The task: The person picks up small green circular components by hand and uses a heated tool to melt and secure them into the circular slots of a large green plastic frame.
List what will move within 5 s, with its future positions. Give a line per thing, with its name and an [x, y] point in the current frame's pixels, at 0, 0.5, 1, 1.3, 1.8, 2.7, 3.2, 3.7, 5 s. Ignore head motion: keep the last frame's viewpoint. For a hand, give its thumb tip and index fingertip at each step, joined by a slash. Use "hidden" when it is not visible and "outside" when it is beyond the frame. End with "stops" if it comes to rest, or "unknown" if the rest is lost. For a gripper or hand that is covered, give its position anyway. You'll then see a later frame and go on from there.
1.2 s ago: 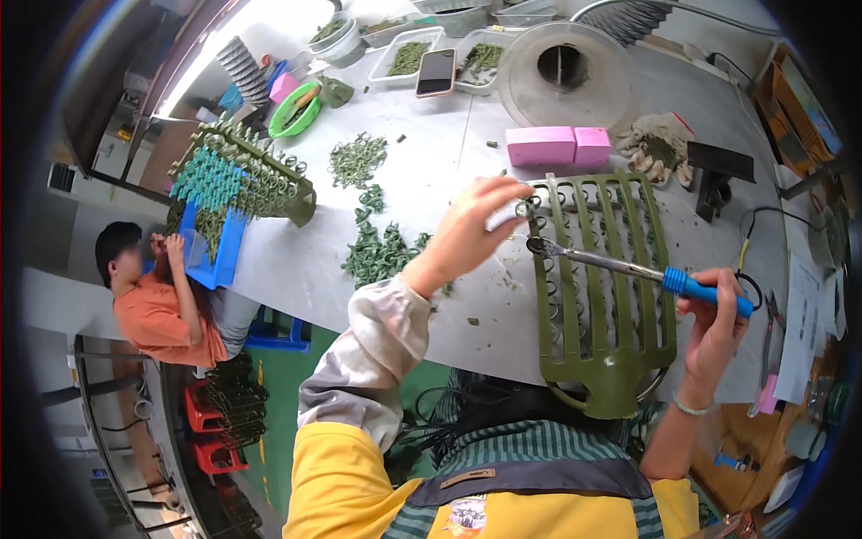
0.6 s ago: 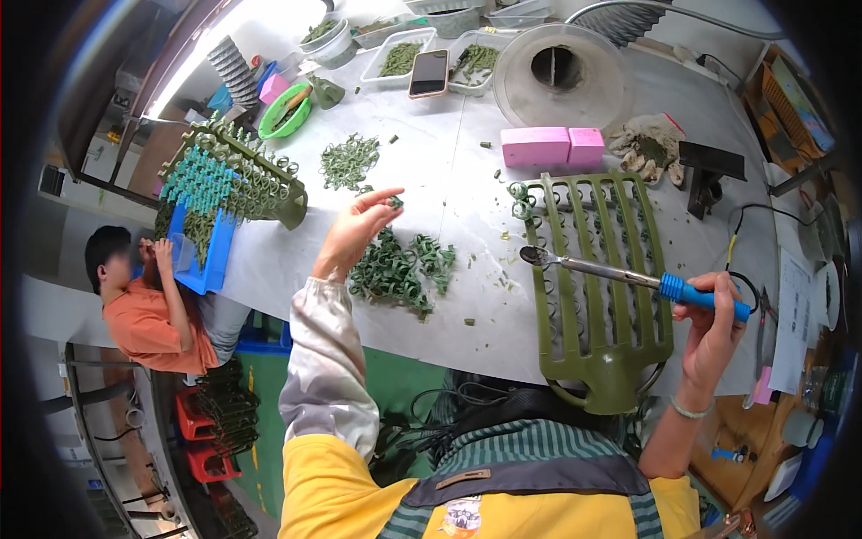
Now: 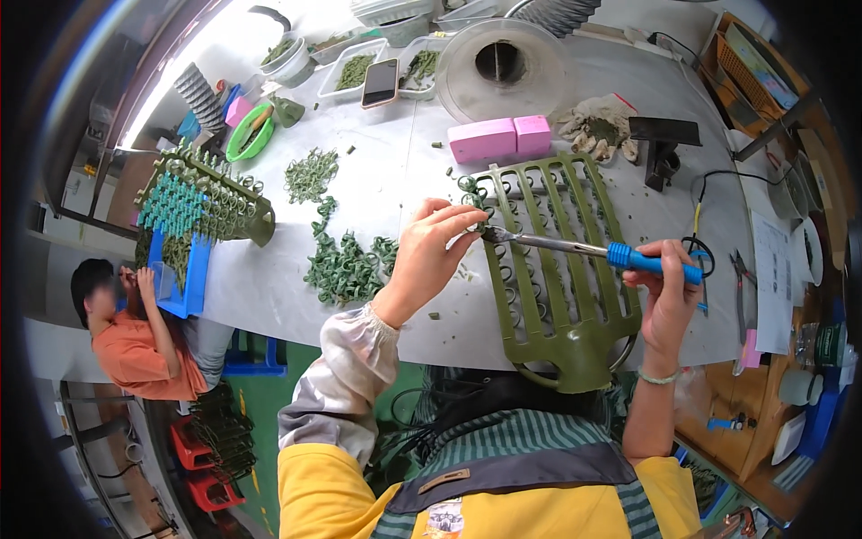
blue-handled soldering iron: [595, 251] [605, 266] [608, 273] [606, 271] [604, 273] [619, 290] [604, 287] [624, 306] [630, 319]
small green plastic ring: hidden hidden [382, 224] [467, 251] [484, 251] stops
small green plastic ring: hidden hidden hidden hidden hidden [467, 276] [495, 274] stops
left hand: [474, 235]/[483, 214] [460, 227]/[465, 203] [389, 236]/[392, 219] [468, 262]/[479, 241] [478, 261]/[490, 241] [466, 286]/[479, 267] [484, 283]/[494, 264] [386, 245]/[387, 230] [491, 305]/[504, 285]
right hand: [669, 244]/[647, 254] [685, 254]/[662, 267] [689, 262]/[665, 274] [683, 263]/[660, 273] [679, 264]/[656, 276] [696, 279]/[673, 290] [676, 275]/[652, 287] [706, 291]/[683, 302] [707, 300]/[685, 314]

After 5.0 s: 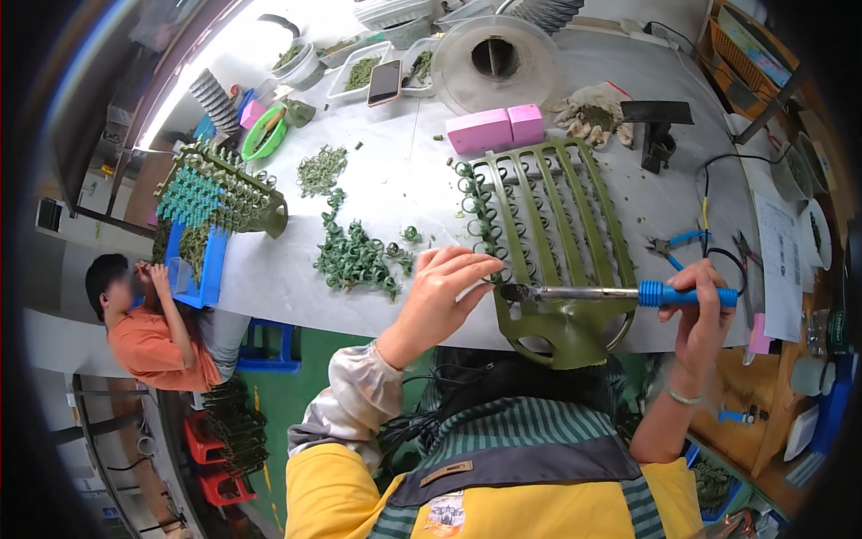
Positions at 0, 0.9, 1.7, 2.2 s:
blue-handled soldering iron: [622, 292] [629, 304] [629, 308] [646, 284]
small green plastic ring: hidden [444, 272] [497, 295] [494, 295]
left hand: [485, 284]/[496, 262] [442, 283]/[451, 264] [485, 308]/[496, 290] [411, 250]/[402, 245]
right hand: [701, 269]/[680, 286] [713, 284]/[691, 299] [709, 286]/[687, 301] [732, 270]/[709, 284]

